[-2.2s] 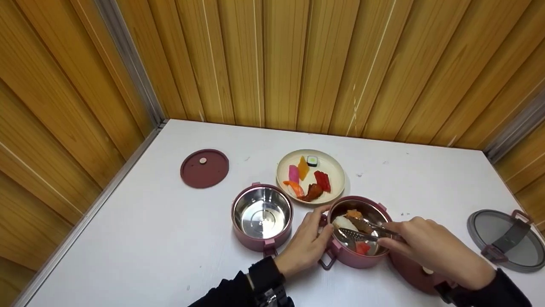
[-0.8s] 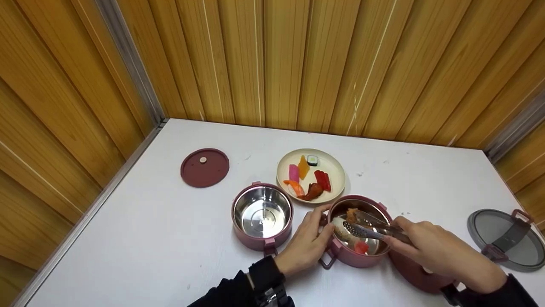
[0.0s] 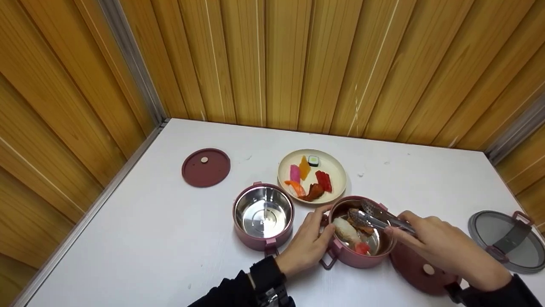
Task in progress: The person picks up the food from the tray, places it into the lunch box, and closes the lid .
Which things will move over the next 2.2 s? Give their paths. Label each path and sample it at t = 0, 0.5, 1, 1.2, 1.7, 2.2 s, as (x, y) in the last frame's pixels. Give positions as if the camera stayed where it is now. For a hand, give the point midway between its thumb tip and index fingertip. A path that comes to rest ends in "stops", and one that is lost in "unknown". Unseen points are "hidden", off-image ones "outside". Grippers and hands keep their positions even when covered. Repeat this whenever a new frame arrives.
metal serving tongs: (381, 220) (383, 202) (371, 182) (365, 177) (353, 170) hidden
right hand: (397, 231) (396, 216) (383, 194) (377, 188) (364, 180) unknown

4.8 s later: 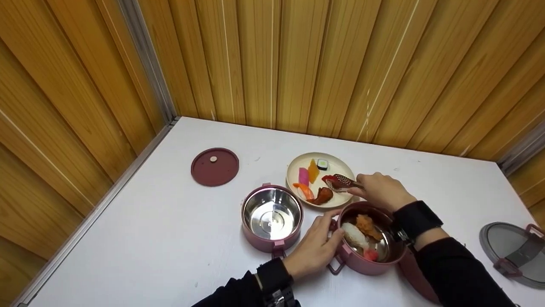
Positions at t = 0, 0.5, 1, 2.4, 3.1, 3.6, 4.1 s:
metal serving tongs: (347, 183) (347, 183) (349, 182) (368, 183) (371, 189) (378, 196) (382, 202)
dark red sushi piece: (333, 182) (333, 181) (335, 181) (347, 178) (349, 182) (352, 187) (356, 194)
right hand: (358, 193) (359, 194) (361, 193) (379, 196) (385, 201) (390, 209) (395, 217)

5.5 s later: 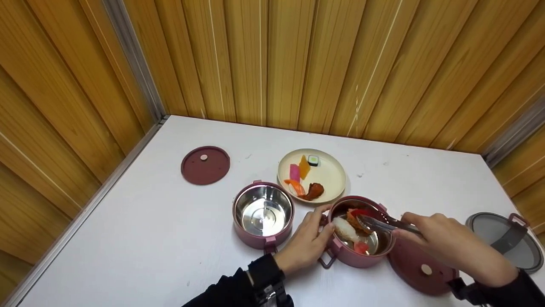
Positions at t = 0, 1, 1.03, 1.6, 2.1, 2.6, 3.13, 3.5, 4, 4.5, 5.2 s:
metal serving tongs: (386, 224) (384, 233) (384, 233) (383, 235) (383, 232) (382, 233) (382, 231) (382, 231) (385, 226) (382, 216) (364, 185)
dark red sushi piece: (361, 214) (364, 227) (364, 227) (365, 234) (366, 240) stops
right hand: (403, 234) (401, 246) (401, 246) (398, 248) (399, 244) (395, 244) (395, 242) (396, 243) (400, 239) (398, 229) (376, 199)

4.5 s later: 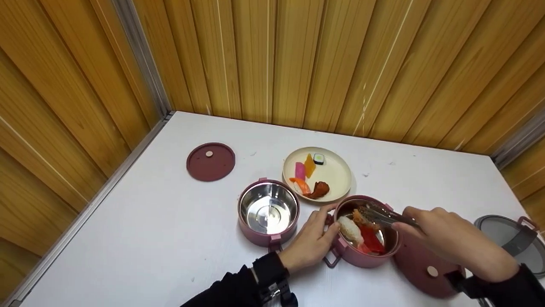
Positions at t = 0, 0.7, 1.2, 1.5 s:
metal serving tongs: (388, 217) (370, 185) (355, 166) (349, 162)
right hand: (405, 230) (383, 199) (369, 178) (361, 173)

